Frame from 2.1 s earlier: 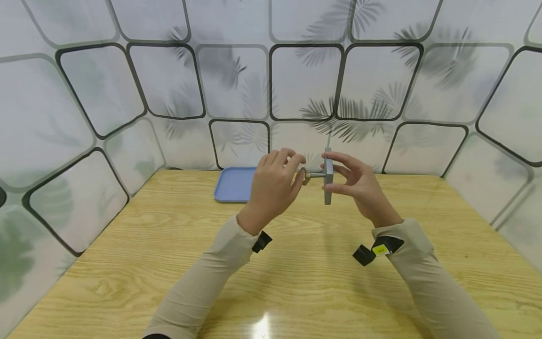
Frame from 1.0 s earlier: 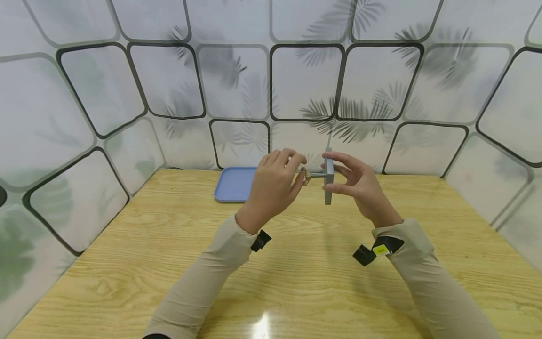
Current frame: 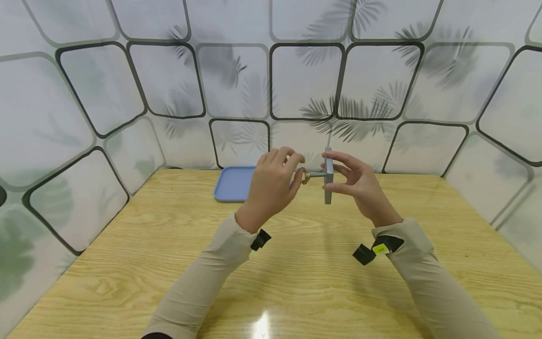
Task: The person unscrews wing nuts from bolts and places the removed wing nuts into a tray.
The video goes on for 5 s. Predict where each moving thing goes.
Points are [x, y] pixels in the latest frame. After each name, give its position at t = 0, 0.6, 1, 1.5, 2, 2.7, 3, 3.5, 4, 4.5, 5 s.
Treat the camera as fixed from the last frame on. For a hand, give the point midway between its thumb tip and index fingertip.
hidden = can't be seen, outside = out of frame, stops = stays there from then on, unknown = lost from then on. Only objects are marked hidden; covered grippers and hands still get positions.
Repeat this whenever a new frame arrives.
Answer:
left hand: [301, 166] [303, 176] [304, 172] [299, 171] [309, 175] stops

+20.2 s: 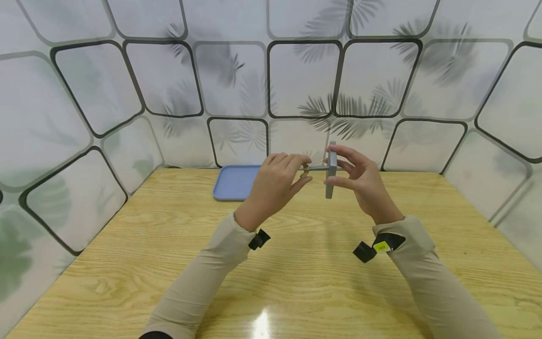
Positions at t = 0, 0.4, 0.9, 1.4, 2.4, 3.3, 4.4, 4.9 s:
brass wing nut: [305, 169] [304, 170] [303, 170] [304, 169] [304, 170] [306, 169] [295, 168] [287, 170]
left hand: [310, 170] [310, 171] [308, 172] [309, 171] [310, 170] [311, 169] [301, 170] [291, 169]

